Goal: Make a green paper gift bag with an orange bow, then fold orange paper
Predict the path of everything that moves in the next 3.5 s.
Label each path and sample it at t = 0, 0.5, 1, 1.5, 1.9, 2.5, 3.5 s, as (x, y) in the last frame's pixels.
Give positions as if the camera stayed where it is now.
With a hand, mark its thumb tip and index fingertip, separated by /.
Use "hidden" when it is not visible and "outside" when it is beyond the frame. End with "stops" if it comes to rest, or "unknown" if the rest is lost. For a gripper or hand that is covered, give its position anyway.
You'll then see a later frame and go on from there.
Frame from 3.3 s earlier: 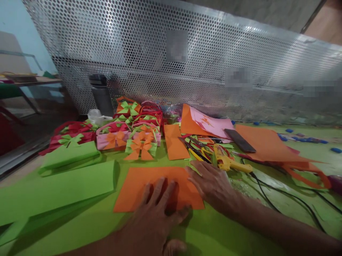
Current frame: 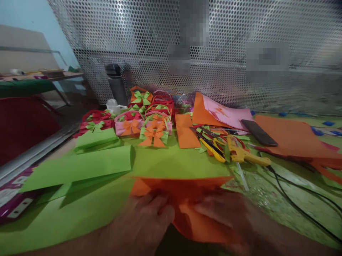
folded orange paper sheet: (183, 203) (171, 171) (175, 183) (172, 169) (173, 172) (174, 174) (175, 175)
right hand: (209, 246)/(194, 210) (211, 206)/(198, 199) (190, 203)/(200, 209) (191, 186)/(193, 190) (189, 186)/(195, 192) (189, 182)/(198, 191) (189, 179)/(197, 190)

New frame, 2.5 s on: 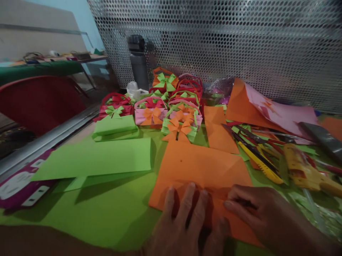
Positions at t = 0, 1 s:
left hand: (203, 240)/(222, 222) (203, 244)/(224, 229)

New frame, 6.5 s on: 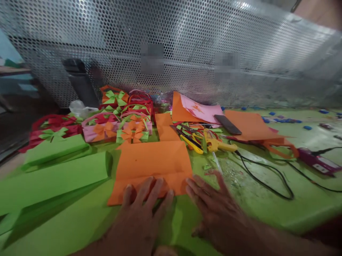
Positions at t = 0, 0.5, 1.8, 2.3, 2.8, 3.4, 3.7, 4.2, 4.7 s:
folded orange paper sheet: (153, 171) (153, 168) (144, 169) (143, 169) (143, 168) (145, 168) (145, 168) (162, 167) (165, 163)
left hand: (176, 254)/(173, 197) (181, 248)/(173, 190) (163, 235)/(163, 186) (163, 240)/(162, 189) (163, 238)/(163, 189) (159, 231)/(163, 190) (157, 233)/(162, 189) (156, 211)/(168, 187) (162, 190)/(151, 201)
right hand: (187, 229)/(187, 190) (185, 215)/(179, 188) (183, 199)/(172, 182) (169, 185)/(173, 187) (167, 188)/(175, 188) (190, 177)/(199, 179) (196, 174)/(204, 179) (184, 178)/(185, 180) (181, 189)/(179, 193)

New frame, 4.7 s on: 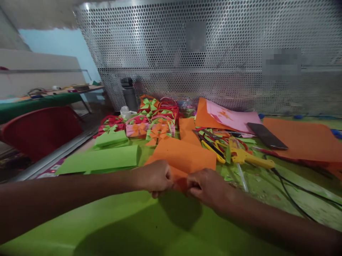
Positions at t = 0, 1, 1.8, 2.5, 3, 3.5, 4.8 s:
folded orange paper sheet: (182, 162) (183, 163) (180, 163) (180, 163) (178, 170) (184, 188) (178, 187)
left hand: (176, 186)/(165, 191) (164, 182)/(152, 183) (149, 172)/(133, 175) (146, 166)/(133, 171) (176, 208)/(182, 190) unknown
right hand: (195, 191)/(192, 195) (191, 192)/(193, 196) (192, 192)/(192, 195) (191, 192)/(192, 195) (190, 185)/(190, 184) (203, 158)/(196, 153) (192, 214)/(197, 222)

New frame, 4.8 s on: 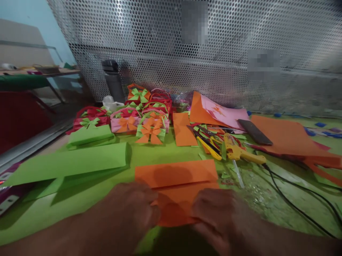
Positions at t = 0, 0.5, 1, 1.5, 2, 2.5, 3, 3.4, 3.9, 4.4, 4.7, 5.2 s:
folded orange paper sheet: (176, 191) (170, 182) (171, 182) (168, 178) (167, 178) stops
right hand: (194, 221)/(200, 229) (197, 195)/(199, 201) (189, 182)/(199, 191) (190, 176)/(198, 184) (188, 173)/(197, 180) stops

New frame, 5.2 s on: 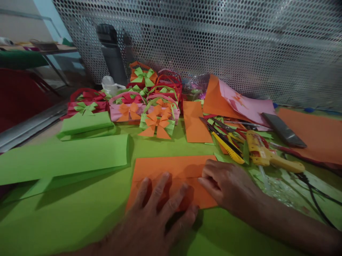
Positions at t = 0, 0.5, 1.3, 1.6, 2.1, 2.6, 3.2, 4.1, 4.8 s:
left hand: (172, 230)/(195, 211) (173, 231)/(195, 210) (181, 242)/(195, 211) (171, 230)/(193, 211) (170, 228)/(187, 210) (168, 222)/(194, 205) (170, 229)/(196, 211) (166, 223)/(195, 207) outside/(196, 210)
right hand: (203, 176)/(212, 187) (203, 176)/(212, 186) (203, 177)/(213, 187) (203, 176)/(212, 185) (204, 180)/(212, 190) (203, 181)/(212, 190) (203, 180)/(212, 188) (219, 176)/(219, 180) (208, 186)/(208, 197)

